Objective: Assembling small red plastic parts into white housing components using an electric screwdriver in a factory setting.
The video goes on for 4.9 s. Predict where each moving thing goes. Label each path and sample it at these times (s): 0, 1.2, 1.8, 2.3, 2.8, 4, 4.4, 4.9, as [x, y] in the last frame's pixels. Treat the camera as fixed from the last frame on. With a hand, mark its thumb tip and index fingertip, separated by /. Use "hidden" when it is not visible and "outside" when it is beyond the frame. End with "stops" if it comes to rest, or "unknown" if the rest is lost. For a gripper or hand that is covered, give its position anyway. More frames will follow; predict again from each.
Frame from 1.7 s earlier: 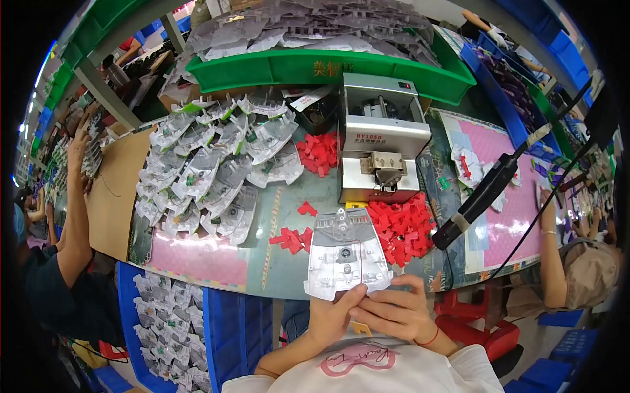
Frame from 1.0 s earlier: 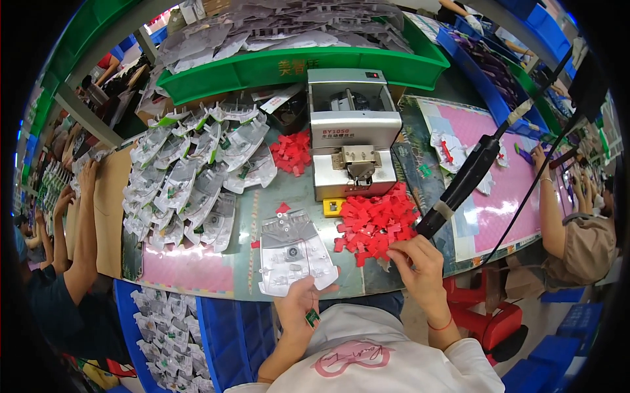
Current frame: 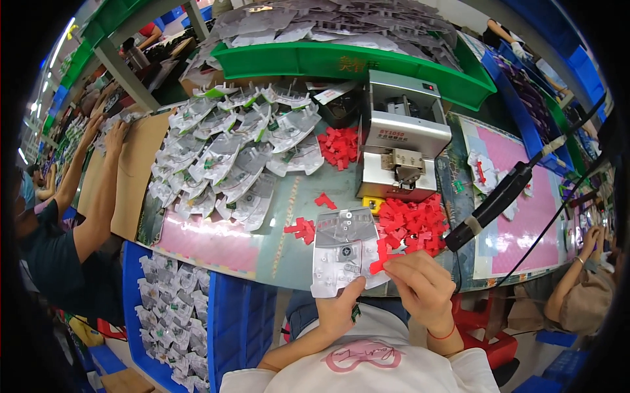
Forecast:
white plastic housing with circuit board: [345, 253] [349, 259] [342, 260] [336, 289] [343, 306] [363, 299] [371, 279] [371, 279]
small red plastic part: [381, 257] [360, 264] [353, 265] [336, 298] [339, 316] [356, 308] [365, 291] [366, 289]
small red plastic part: hidden [321, 226] [321, 226] [321, 226] [324, 227] [353, 292] [367, 268] [365, 266]
left hand: [360, 279]/[352, 275] [360, 286]/[354, 270] [344, 280]/[339, 265] [324, 300]/[323, 270] [328, 313]/[336, 284] [347, 296]/[356, 281] [354, 283]/[367, 260] [355, 281]/[364, 261]
right hand: [393, 273]/[392, 268] [380, 287]/[369, 276] [367, 285]/[359, 279] [379, 265]/[376, 259] [334, 230]/[334, 221] [359, 285]/[352, 280] [372, 263]/[360, 256] [414, 61]/[406, 51]

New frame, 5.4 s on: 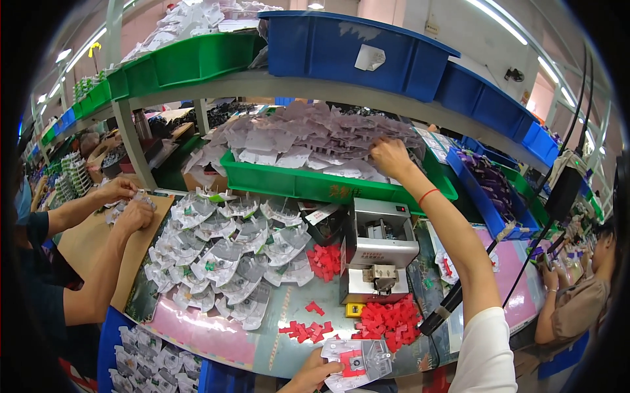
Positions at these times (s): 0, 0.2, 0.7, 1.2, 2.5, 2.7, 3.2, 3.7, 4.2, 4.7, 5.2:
white plastic housing with circuit board: [356, 363] [357, 363] [350, 355] [345, 351] [373, 351] [372, 351] [372, 352] [363, 358] [357, 356] [353, 357] [348, 355]
small red plastic part: [352, 372] [354, 372] [348, 365] [350, 359] [375, 360] [375, 360] [375, 362] [366, 366] [361, 363] hidden hidden
small red plastic part: [350, 355] [352, 354] [343, 347] [342, 342] [368, 340] [367, 341] [369, 342] [361, 347] [355, 349] [353, 350] [346, 349]
white plastic cover plate: hidden hidden [387, 278] [387, 337] [398, 341] [398, 341] [397, 344] [385, 350] [377, 348] [376, 349] [371, 350]
left hand: [345, 371]/[350, 346] [344, 369]/[347, 345] [336, 362]/[340, 341] [338, 357]/[341, 338] [369, 354]/[374, 330] [367, 354]/[374, 331] [369, 356]/[375, 333] [361, 360]/[363, 338] [357, 361]/[360, 335] [368, 361]/[363, 341] [363, 361]/[356, 338]
right hand: [377, 157]/[377, 153] [388, 153]/[387, 148] [422, 278]/[418, 274] [402, 319]/[394, 308] [411, 336]/[409, 332] [410, 339]/[410, 333] [415, 343]/[407, 337] [399, 361]/[388, 335] [380, 373]/[371, 330] [379, 371]/[374, 333] [460, 310]/[474, 293]

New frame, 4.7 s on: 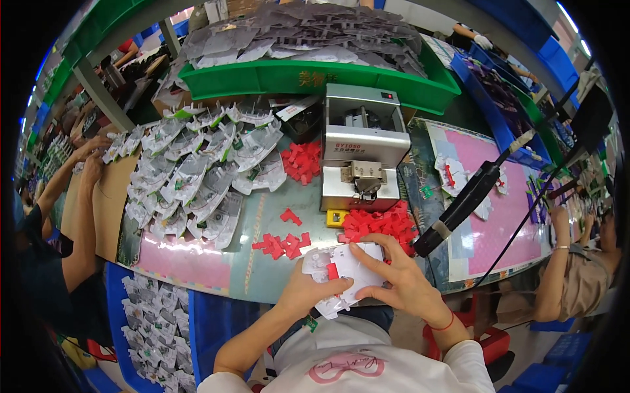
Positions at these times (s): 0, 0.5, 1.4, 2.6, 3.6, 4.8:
white plastic housing with circuit board: [333, 278] [329, 274] [313, 254] [328, 263] [342, 268] [336, 259]
small red plastic part: [332, 269] [325, 268] [312, 249] [328, 253] [342, 258] [335, 251]
white plastic cover plate: [358, 269] [357, 269] [336, 242] [352, 255] [364, 260] [356, 249]
black electric screwdriver: [460, 207] [460, 207] [454, 149] [466, 221] [446, 144] [467, 171]
left hand: [350, 284]/[346, 258] [345, 283]/[340, 253] [330, 257]/[322, 236] [346, 266]/[340, 241] [354, 271]/[352, 249] [349, 261]/[345, 242]
right hand: [361, 298]/[353, 249] [463, 230]/[480, 212] [374, 174]/[396, 126] [385, 270]/[395, 235] [374, 197]/[377, 199] [380, 180]/[386, 182]

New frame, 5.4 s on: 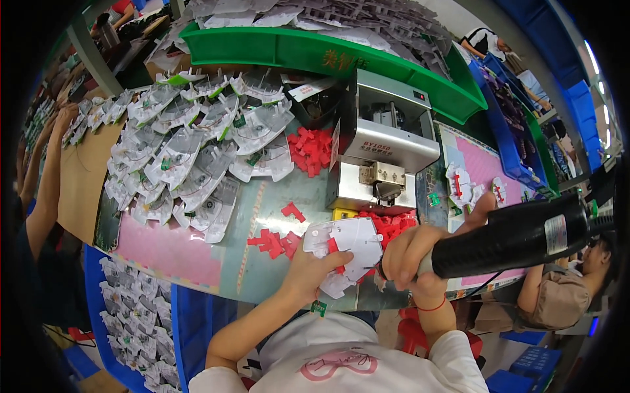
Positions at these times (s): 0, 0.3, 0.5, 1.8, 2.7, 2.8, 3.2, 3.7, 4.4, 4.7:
white plastic housing with circuit board: [333, 254] [341, 260] [342, 261] [382, 288] [470, 241] stops
white plastic cover plate: [357, 244] [364, 249] [367, 251] [411, 285] [474, 244] stops
black electric screwdriver: [502, 239] [484, 283] [486, 299] [478, 255] [473, 251] [484, 241] [474, 231] [482, 230] stops
left hand: [350, 258]/[342, 234] [358, 264]/[351, 238] [360, 268]/[354, 241] [382, 299]/[387, 262] [425, 230]/[431, 219] [416, 242]/[424, 233] [334, 231]/[336, 226] [196, 123]/[197, 123] [175, 82]/[177, 74] [156, 92]/[155, 83]
right hand: [423, 284]/[420, 249] [396, 306]/[442, 252] [394, 316]/[474, 239] [415, 273]/[440, 245] [412, 280]/[425, 256] [429, 256]/[431, 247] [449, 234]/[462, 217] [461, 251]/[499, 241] [433, 256]/[450, 240] [424, 261]/[437, 246]

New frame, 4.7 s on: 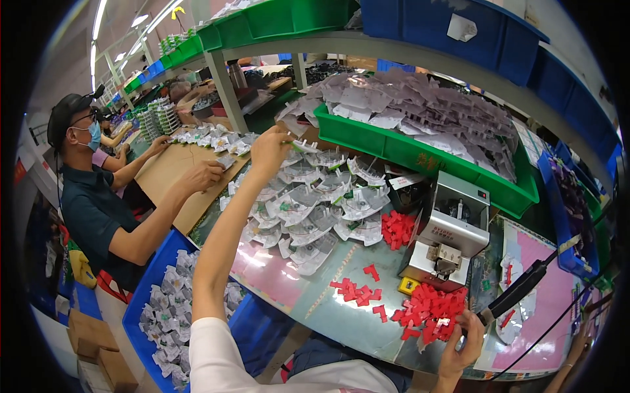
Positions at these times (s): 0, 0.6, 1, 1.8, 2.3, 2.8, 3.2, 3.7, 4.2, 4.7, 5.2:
white plastic housing with circuit board: [292, 149] [394, 297] [397, 306] [392, 309] [387, 311] [389, 315] [377, 312] [361, 303] [363, 307] [367, 316] [369, 321]
small red plastic part: hidden hidden hidden hidden hidden hidden [412, 333] [413, 334] [409, 340] [410, 343] [383, 328]
left hand: [289, 150]/[289, 143] [349, 321]/[360, 320] [363, 331]/[361, 318] [391, 345]/[394, 319] [377, 345]/[382, 334] [382, 346]/[386, 333] [376, 339]/[375, 323] [360, 326]/[365, 308] [364, 332]/[368, 312] [370, 340]/[364, 327] [374, 345]/[371, 335]
right hand: [462, 330]/[473, 315] [425, 311]/[436, 279] [427, 312]/[435, 285] [382, 340]/[392, 327] [374, 366]/[380, 359] [373, 376]/[379, 369] [367, 372]/[370, 366] [420, 345]/[426, 337] [405, 347]/[411, 341] [411, 351]/[415, 345] [391, 350]/[389, 338]

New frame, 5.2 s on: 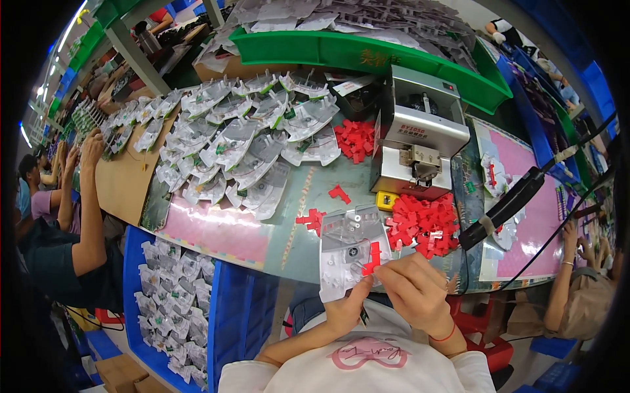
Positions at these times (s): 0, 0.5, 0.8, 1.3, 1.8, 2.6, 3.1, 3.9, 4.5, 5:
white plastic housing with circuit board: [352, 253] [356, 255] [355, 255] [337, 258] [338, 299] [349, 291] [367, 298] [371, 300] [374, 285] [373, 262]
small red plastic part: [372, 259] [369, 260] [367, 260] [345, 269] [335, 309] [342, 303] [362, 308] [365, 304] [365, 290] [366, 273]
small red plastic part: hidden hidden hidden hidden [351, 220] [345, 223] [359, 291] [362, 288] [369, 274] [368, 249]
left hand: [366, 279]/[360, 268] [369, 283]/[364, 267] [361, 281]/[356, 264] [332, 277]/[314, 247] [323, 306]/[327, 283] [332, 294]/[343, 269] [354, 303]/[370, 280] [359, 297]/[375, 273] [356, 282]/[367, 256] [356, 266]/[364, 238]
right hand: [389, 283]/[383, 270] [387, 285]/[380, 269] [384, 285]/[376, 271] [357, 291]/[350, 284] [372, 232]/[372, 225] [362, 249]/[359, 243] [368, 286]/[366, 278] [373, 286]/[372, 277] [371, 274]/[367, 265] [420, 105]/[410, 92]

